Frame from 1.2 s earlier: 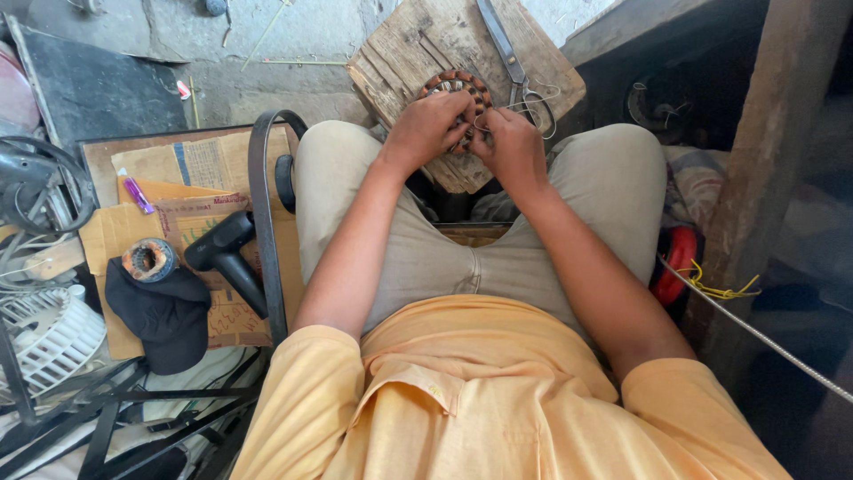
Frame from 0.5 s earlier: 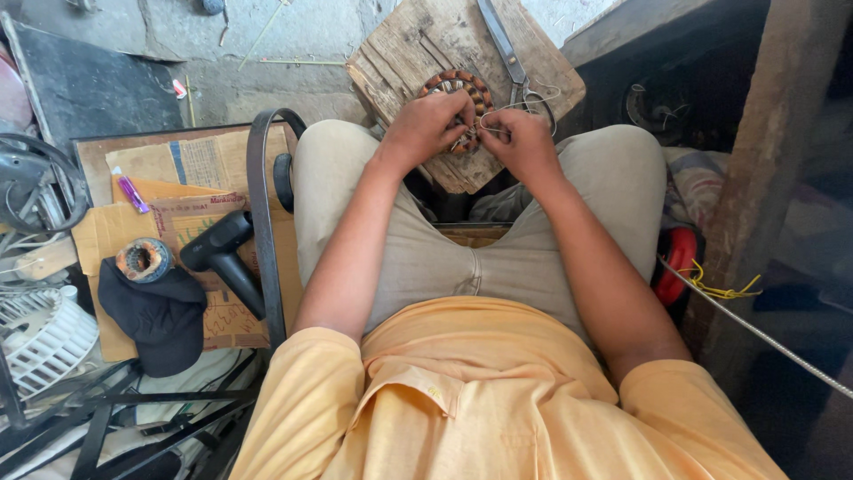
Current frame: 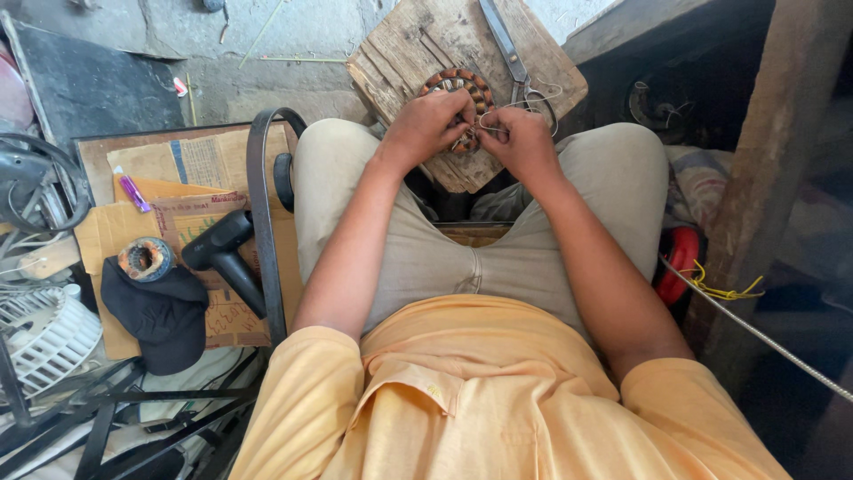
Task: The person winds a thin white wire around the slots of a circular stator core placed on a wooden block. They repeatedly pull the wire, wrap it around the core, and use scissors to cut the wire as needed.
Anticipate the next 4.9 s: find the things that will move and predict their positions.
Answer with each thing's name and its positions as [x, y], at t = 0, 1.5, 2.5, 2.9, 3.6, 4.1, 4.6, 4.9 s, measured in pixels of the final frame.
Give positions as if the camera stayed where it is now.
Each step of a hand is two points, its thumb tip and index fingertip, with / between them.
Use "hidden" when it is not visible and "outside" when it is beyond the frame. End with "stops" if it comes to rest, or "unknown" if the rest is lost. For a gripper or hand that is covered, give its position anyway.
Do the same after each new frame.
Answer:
thin white wire: [514, 104] [492, 119] [516, 82] [532, 141] [547, 99] [550, 97] [529, 112] [533, 109]
left hand: [466, 124]/[464, 114] [469, 126]/[465, 111] [475, 118]/[468, 111] [473, 113]/[467, 109] [458, 86]/[456, 90] [450, 76]/[452, 81] [446, 73]/[447, 82] [434, 66]/[439, 74]
right hand: [481, 137]/[486, 123] [496, 100]/[495, 100] unknown

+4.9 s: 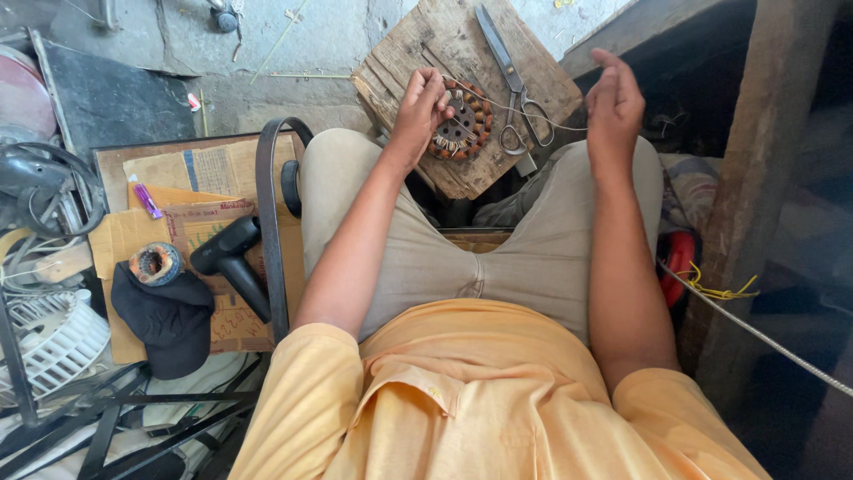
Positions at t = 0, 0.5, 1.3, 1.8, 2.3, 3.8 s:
thin white wire: [530, 115] [532, 98] [513, 112] [518, 124] [454, 121] [464, 130]
left hand: [436, 75]/[441, 83] [435, 76]/[439, 83] [442, 90]/[447, 94] [448, 98]/[452, 104] [421, 54]/[426, 64] [450, 118]/[461, 106]
right hand: [610, 70]/[590, 58] [676, 72]/[673, 56] [579, 98]/[576, 88] [573, 96]/[574, 95] [606, 94]/[600, 83] [470, 136]/[473, 128]

